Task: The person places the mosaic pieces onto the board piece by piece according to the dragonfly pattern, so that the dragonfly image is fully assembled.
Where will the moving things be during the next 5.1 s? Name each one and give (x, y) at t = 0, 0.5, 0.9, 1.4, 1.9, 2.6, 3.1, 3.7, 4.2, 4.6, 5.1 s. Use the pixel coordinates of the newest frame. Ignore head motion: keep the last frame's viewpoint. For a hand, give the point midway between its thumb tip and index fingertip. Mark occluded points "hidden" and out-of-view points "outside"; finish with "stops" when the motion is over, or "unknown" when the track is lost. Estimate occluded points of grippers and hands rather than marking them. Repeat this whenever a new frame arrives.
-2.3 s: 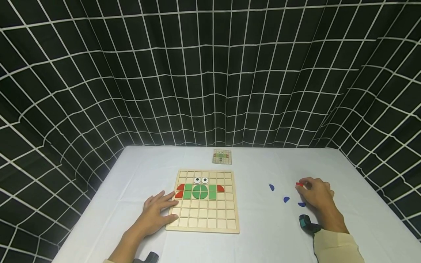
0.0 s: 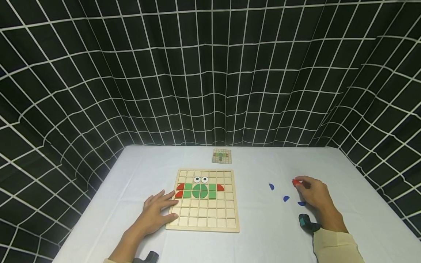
red quarter-circle mosaic piece: (296, 182) (295, 178) (294, 174) (276, 177) (256, 180) (234, 187) (225, 192) (222, 194) stops
right hand: (301, 183) (305, 178) (302, 174) (284, 178) (264, 182) (242, 188) (234, 192) (230, 194) (229, 196) (230, 192) (250, 173)

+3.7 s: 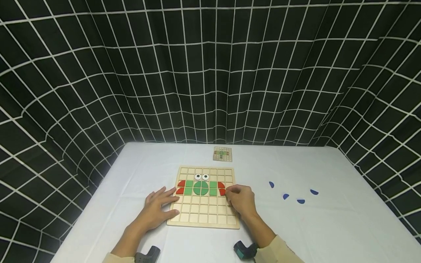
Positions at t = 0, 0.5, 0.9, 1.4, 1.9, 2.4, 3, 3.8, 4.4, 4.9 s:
blue semicircle mosaic piece: (272, 185) (272, 185) (272, 185) (272, 185) (272, 185) (272, 185) (272, 184) (274, 186) (265, 180) (242, 183)
right hand: (230, 192) (229, 193) (231, 190) (251, 171) (276, 169) (277, 180) (275, 186) (276, 188) (267, 182) (244, 186)

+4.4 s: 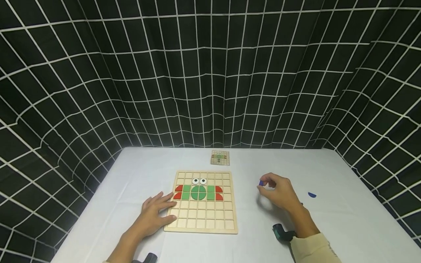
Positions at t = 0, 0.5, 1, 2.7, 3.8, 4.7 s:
blue semicircle mosaic piece: (262, 183) (239, 187) (216, 193) (200, 203) stops
right hand: (264, 185) (241, 189) (220, 195) (202, 205) (231, 183) (283, 184)

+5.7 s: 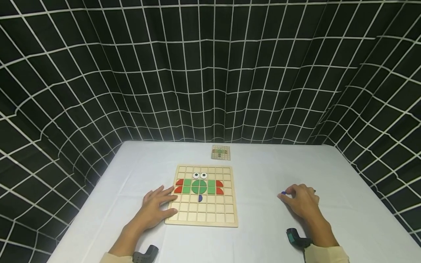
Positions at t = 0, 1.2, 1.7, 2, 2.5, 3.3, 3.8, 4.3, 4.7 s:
blue semicircle mosaic piece: (284, 193) (249, 184) (221, 186) (209, 188) (196, 192) (196, 197) stops
right hand: (287, 196) (252, 187) (224, 190) (212, 192) (199, 194) (199, 198) (200, 199) (199, 199) (203, 192)

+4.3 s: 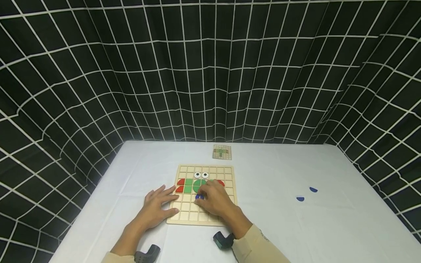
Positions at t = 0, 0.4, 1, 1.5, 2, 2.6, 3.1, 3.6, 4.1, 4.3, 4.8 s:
blue semicircle mosaic piece: (300, 199) (300, 199) (300, 199) (300, 199) (300, 199) (300, 198) (296, 202) (296, 201) (295, 201) (296, 201) (285, 193)
right hand: (200, 199) (204, 192) (255, 168) (300, 169) (306, 188) (303, 197) (300, 199) (299, 203) (298, 202) (300, 203) (287, 194)

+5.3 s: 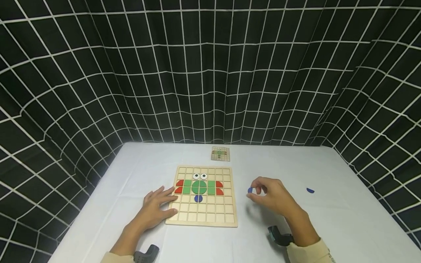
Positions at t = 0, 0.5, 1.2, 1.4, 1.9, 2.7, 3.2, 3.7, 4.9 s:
blue semicircle mosaic piece: (250, 190) (218, 196) (197, 203) (196, 204) stops
right hand: (254, 193) (222, 199) (199, 206) (198, 206) (197, 208) (197, 208) (200, 204) (245, 176) (317, 181)

